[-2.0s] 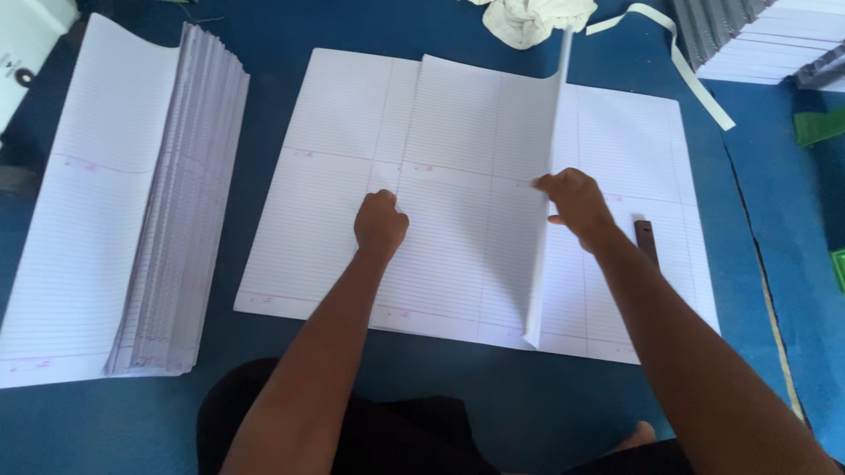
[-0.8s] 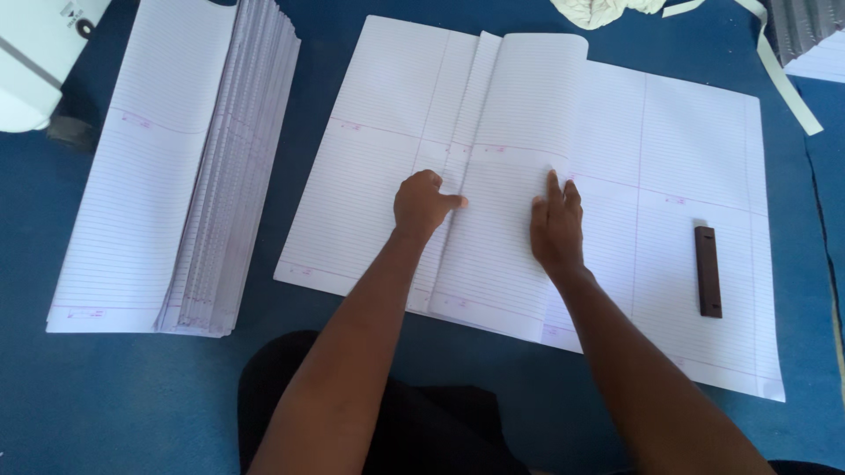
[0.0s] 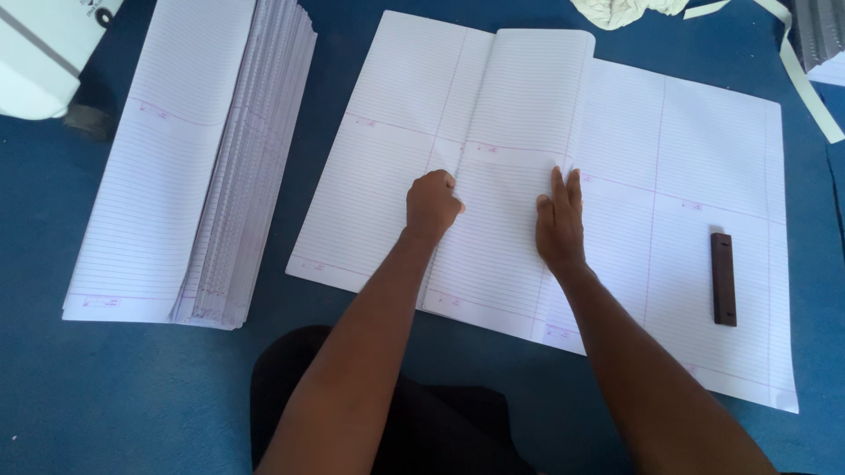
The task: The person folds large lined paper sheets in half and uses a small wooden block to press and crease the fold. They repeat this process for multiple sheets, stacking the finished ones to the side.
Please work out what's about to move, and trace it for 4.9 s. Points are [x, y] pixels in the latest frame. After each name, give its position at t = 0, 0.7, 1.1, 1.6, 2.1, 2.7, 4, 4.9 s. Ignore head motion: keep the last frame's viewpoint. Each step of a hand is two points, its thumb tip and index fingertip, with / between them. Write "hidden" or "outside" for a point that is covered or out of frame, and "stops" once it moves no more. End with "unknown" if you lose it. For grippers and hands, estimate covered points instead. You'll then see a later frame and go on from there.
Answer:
small dark wooden block: [723, 278] [723, 278] [723, 278] [723, 278] [723, 278] [734, 287] [572, 212] [586, 102]
left hand: [460, 204]/[452, 189] [461, 204]/[452, 191] [458, 207]/[450, 191] [450, 196]/[452, 185] [466, 200]/[471, 178] [481, 198]/[511, 173] [475, 231]/[509, 180] [485, 228]/[511, 181]
right hand: [545, 196]/[556, 170] [545, 197]/[560, 173] [536, 202]/[556, 173] [534, 202]/[557, 174] [597, 202]/[630, 169] [708, 297]/[744, 287] [588, 240]/[562, 213] [602, 134]/[577, 109]

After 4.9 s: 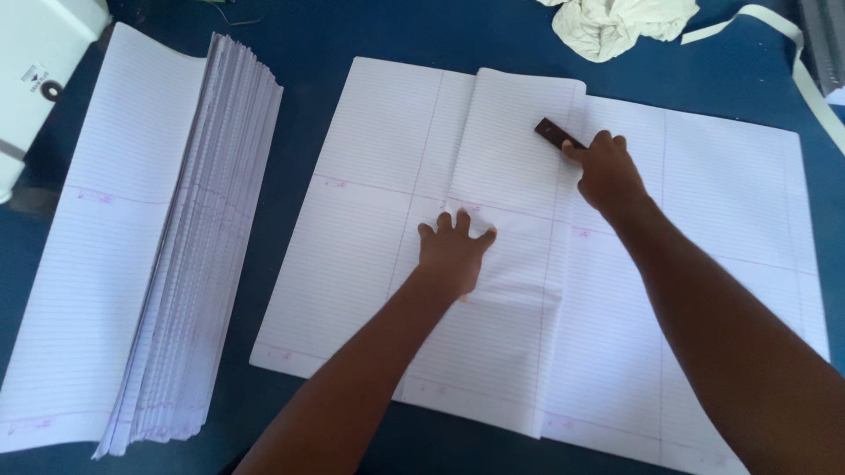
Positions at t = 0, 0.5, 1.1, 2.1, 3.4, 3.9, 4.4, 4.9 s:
small dark wooden block: [570, 146] [576, 99] [576, 133] [546, 292] [534, 411] [765, 369] outside outside
left hand: [464, 285]/[491, 231] [463, 263]/[489, 227] [457, 268]/[490, 226] [463, 258]/[465, 227] [478, 291]/[470, 287] [557, 322]/[526, 283] [558, 317]/[548, 258] [533, 268]/[528, 245]
right hand: [592, 174]/[563, 146] [589, 127]/[569, 98] [603, 149]/[573, 123] [572, 310]/[541, 276] [570, 433]/[524, 397] [791, 398]/[758, 353] outside [831, 396]/outside

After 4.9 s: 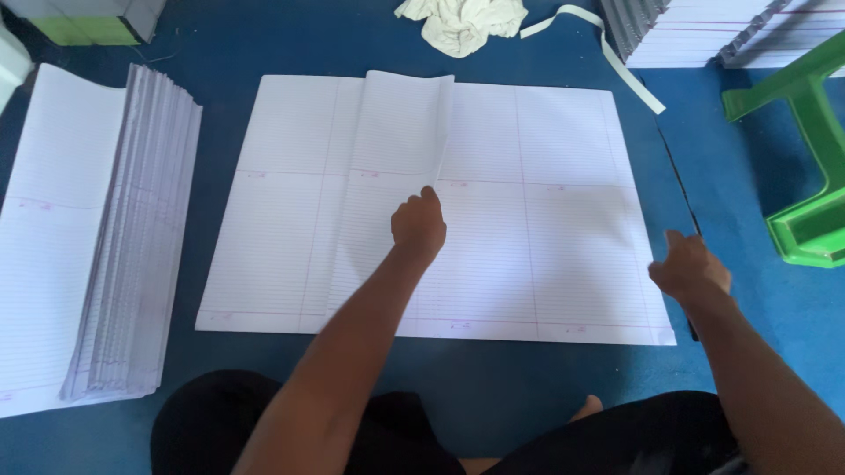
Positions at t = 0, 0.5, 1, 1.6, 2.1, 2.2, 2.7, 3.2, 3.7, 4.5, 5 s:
folded bunch of lined paper sheets: [393, 193] [405, 159] [377, 184] [359, 193] [267, 147] [232, 149] [104, 202] [94, 225] [96, 229] [62, 222] [62, 222]
left hand: [432, 218]/[425, 202] [403, 156]/[396, 134] [328, 178]/[333, 163] [311, 217]/[299, 199] [188, 160]/[183, 135] [145, 162]/[141, 133] outside [2, 256]/outside [18, 264]/outside [226, 219]/[220, 193] [333, 262]/[330, 251]
right hand: [652, 267]/[672, 236] [476, 200]/[482, 203] [408, 213]/[415, 224] [368, 227]/[384, 216] [263, 188]/[286, 176] [221, 186]/[246, 173] [60, 258]/[92, 210] [60, 284]/[92, 242] [64, 286]/[117, 230] [284, 234]/[306, 212] [492, 247]/[498, 233]

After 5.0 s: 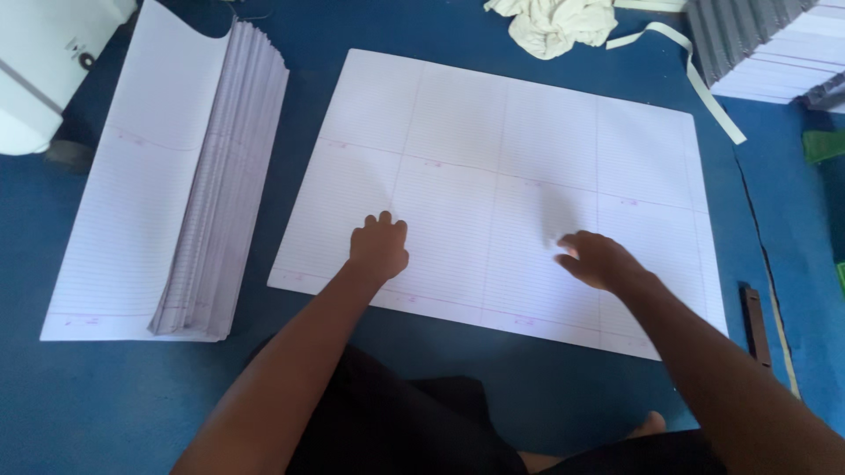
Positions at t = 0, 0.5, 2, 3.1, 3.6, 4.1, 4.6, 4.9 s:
bunch of large lined paper sheets: [498, 174] [498, 174] [507, 191] [522, 193] [521, 193] [520, 194] [532, 194] [534, 191]
left hand: [397, 250]/[394, 239] [444, 262]/[439, 244] [637, 370]/[635, 342] [745, 360]/[723, 354] [731, 355]/[719, 359] [739, 373]/[728, 355] [729, 313]/[700, 293] [704, 261]/[683, 262]
right hand: [557, 259]/[562, 246] [691, 303]/[705, 294] [733, 327]/[739, 325] [763, 293]/[746, 311] [756, 304]/[751, 319] [754, 350]/[732, 364] [759, 377]/[760, 391] [744, 391]/[765, 403]

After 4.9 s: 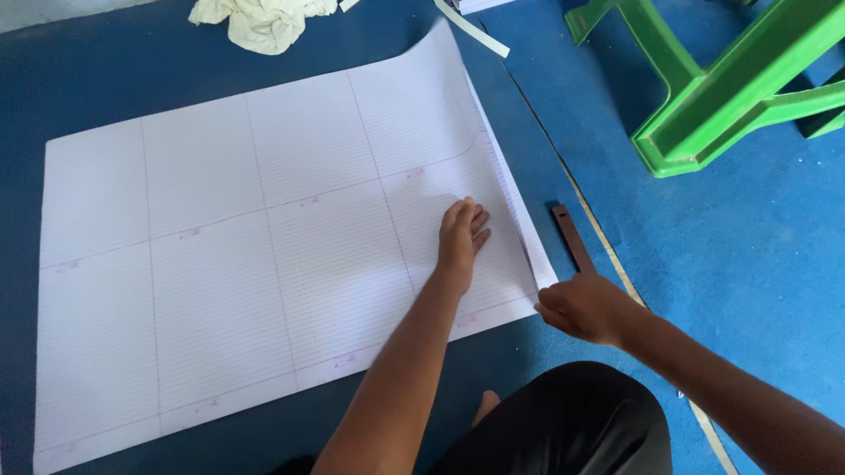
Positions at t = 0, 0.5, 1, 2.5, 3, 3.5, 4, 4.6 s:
left hand: [468, 200]/[468, 201] [439, 172]/[447, 177] [432, 158]/[439, 165] [487, 177]/[464, 167] [487, 179]/[463, 167] [474, 193]/[456, 154] [478, 180]/[476, 187] [474, 183]/[474, 192]
right hand: [541, 314]/[562, 314] [546, 312]/[555, 311] [546, 323]/[549, 318] [543, 322]/[550, 319] [544, 325]/[551, 320] [544, 326]/[551, 319] [543, 327]/[550, 320] [510, 219]/[515, 226]

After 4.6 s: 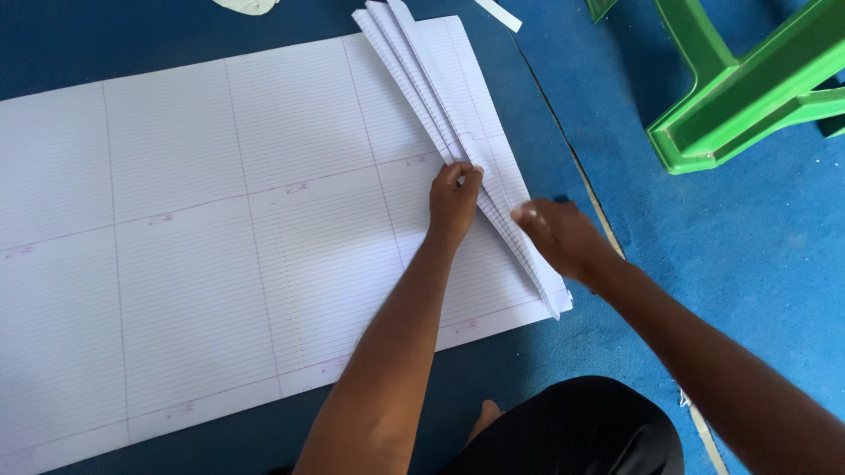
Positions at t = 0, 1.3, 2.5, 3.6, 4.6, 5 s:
bunch of large lined paper sheets: [248, 195] [240, 205] [231, 193] [244, 184] [326, 159] [325, 165]
left hand: [481, 170]/[480, 179] [420, 333]/[454, 336] outside outside [122, 305]/[127, 307] [140, 307]/[125, 308]
right hand: [520, 213]/[523, 220] [533, 199]/[528, 174] [525, 203]/[535, 189] [559, 196]/[559, 184] [548, 94]/[555, 110] [380, 154]/[400, 173]

